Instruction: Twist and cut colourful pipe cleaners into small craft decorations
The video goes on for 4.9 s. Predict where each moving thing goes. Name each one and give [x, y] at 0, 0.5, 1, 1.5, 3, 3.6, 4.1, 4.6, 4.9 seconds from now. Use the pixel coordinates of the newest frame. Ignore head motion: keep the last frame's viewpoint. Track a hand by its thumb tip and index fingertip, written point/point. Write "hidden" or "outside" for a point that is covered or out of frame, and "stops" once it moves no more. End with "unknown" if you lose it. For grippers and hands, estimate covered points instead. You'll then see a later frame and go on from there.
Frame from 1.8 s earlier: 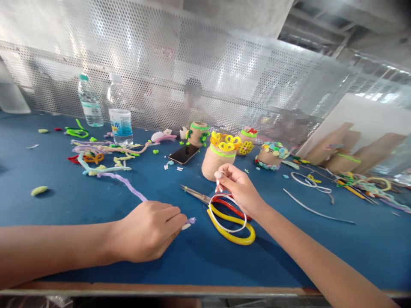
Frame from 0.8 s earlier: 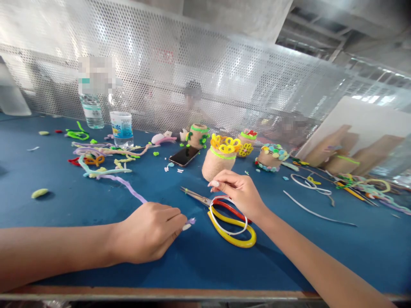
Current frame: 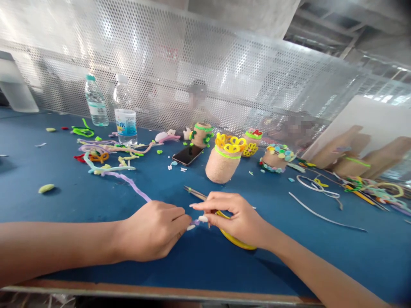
purple pipe cleaner: [139, 191] [140, 192] [140, 192] [142, 193] [142, 190] [144, 187] [180, 191] [190, 192] [195, 188]
pale mint-blue pipe cleaner: [98, 170] [98, 170] [98, 170] [98, 170] [114, 158] [119, 155] [156, 154] [161, 159] [162, 160]
left hand: [186, 224]/[185, 231] [186, 228]/[180, 236] [187, 229]/[180, 238] [188, 233]/[178, 242] [184, 228]/[182, 233] [185, 231]/[180, 235] [187, 231]/[198, 229] [189, 235]/[199, 232] [191, 226]/[195, 228]
right hand: [205, 214]/[191, 209] [204, 227]/[190, 225] [203, 230]/[191, 230] [200, 229]/[197, 237] [206, 220]/[194, 218] [205, 229]/[198, 237] [200, 239]/[210, 242] [199, 239]/[210, 245] [199, 232]/[206, 235]

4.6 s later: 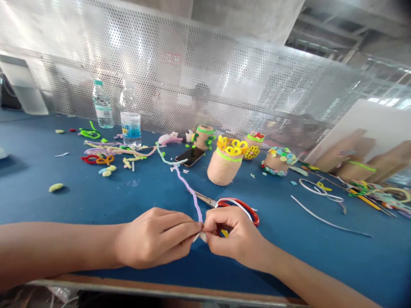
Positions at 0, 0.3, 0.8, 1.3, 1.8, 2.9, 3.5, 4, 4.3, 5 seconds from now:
purple pipe cleaner: [192, 192] [197, 189] [196, 190] [196, 191] [200, 185] stops
small thin pale scrap: hidden hidden hidden hidden hidden [203, 217] [201, 236] [201, 236] [199, 235] [195, 232]
left hand: [191, 234]/[201, 232] [193, 226]/[197, 228] [190, 220]/[195, 228] [190, 216]/[193, 222] [189, 208]/[193, 213] [189, 194]/[189, 198] stops
right hand: [201, 238]/[211, 245] [201, 231]/[208, 235] [202, 229]/[209, 231] [204, 228]/[213, 231] [202, 219]/[200, 223] [209, 210]/[201, 198] [202, 217]/[210, 219] [205, 235]/[199, 240] [204, 238]/[202, 242] [201, 236]/[201, 246]

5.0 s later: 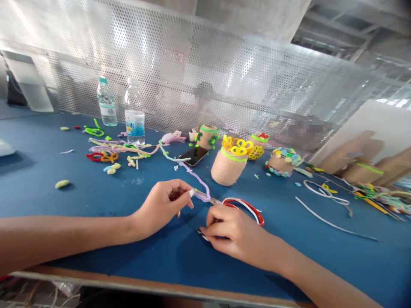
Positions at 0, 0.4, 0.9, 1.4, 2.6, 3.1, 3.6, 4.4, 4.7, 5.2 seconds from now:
purple pipe cleaner: [203, 183] [203, 183] [203, 183] [204, 183] [204, 179] [205, 181] [226, 149] [258, 113] [269, 119] [208, 127]
pale mint-blue pipe cleaner: [169, 158] [169, 158] [169, 158] [169, 157] [172, 156] [172, 156] [189, 167] [176, 162] stops
small thin pale scrap: [200, 232] [202, 229] [206, 224] hidden hidden hidden hidden hidden hidden hidden
left hand: [194, 192]/[193, 196] [195, 191]/[193, 196] [193, 190]/[192, 195] [193, 190]/[192, 193] [194, 190]/[190, 191] [194, 188]/[189, 190] [219, 114]/[215, 124] [216, 139]/[211, 144] [204, 116]/[201, 129] [233, 111]/[229, 121]
right hand: [206, 236]/[206, 245] [208, 229]/[204, 237] [204, 231]/[206, 229] [210, 202]/[208, 213] unknown

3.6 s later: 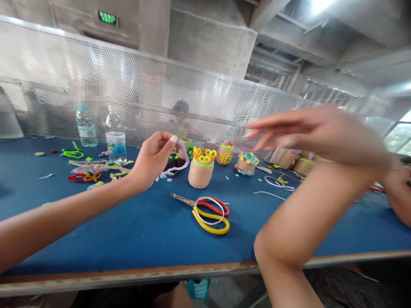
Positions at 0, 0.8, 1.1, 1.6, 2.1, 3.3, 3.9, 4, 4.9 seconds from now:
purple pipe cleaner: [186, 160] [209, 133] [218, 136] [175, 146] [182, 131] [180, 127] [184, 126] [182, 125] [210, 179]
left hand: [178, 139]/[177, 144] [185, 153]/[182, 157] [174, 136]/[174, 145] [190, 135]/[190, 140] [169, 122]/[167, 129] [172, 128]/[179, 132] [155, 126]/[170, 121] [150, 121]/[162, 120] [110, 70]/[123, 82]

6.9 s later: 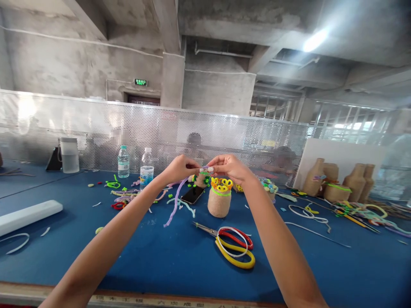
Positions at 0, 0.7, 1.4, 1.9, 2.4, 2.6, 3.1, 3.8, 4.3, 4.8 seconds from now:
purple pipe cleaner: [179, 190] [179, 188] [180, 187] [179, 192] [153, 234] [194, 206] [194, 209] [194, 210] [136, 229] [146, 221]
left hand: [201, 171]/[200, 173] [199, 171]/[199, 175] [200, 173]/[199, 176] [201, 175]/[199, 179] [191, 203]/[195, 205] [191, 206]/[193, 208] [191, 208]/[193, 211] [191, 207]/[193, 209] [194, 209]/[193, 211] [194, 209]/[191, 211]
right hand: [208, 169]/[208, 166] [206, 174]/[206, 171] [210, 180]/[205, 177] [210, 178]/[204, 177] [199, 210]/[198, 211] [197, 212]/[196, 212] [196, 212]/[195, 213] [192, 211]/[194, 209] stops

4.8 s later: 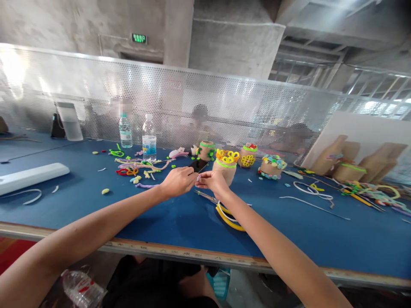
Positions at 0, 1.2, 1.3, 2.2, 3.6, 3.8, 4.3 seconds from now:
purple pipe cleaner: [148, 186] [171, 175] [169, 174] [166, 178] [188, 184] stops
pale mint-blue pipe cleaner: hidden [186, 171] [185, 164] [186, 149] [208, 148] [210, 156] [203, 153]
left hand: [196, 177]/[194, 180] [171, 168]/[172, 170] [169, 162]/[170, 164] [167, 149]/[168, 148] [197, 171]/[198, 173] [195, 170]/[197, 170] [193, 169]/[195, 171]
right hand: [193, 179]/[197, 179] [197, 173]/[195, 171] [196, 174]/[195, 171] [193, 178]/[193, 173] [199, 165]/[199, 166] [200, 163]/[200, 166] [196, 169]/[197, 167]

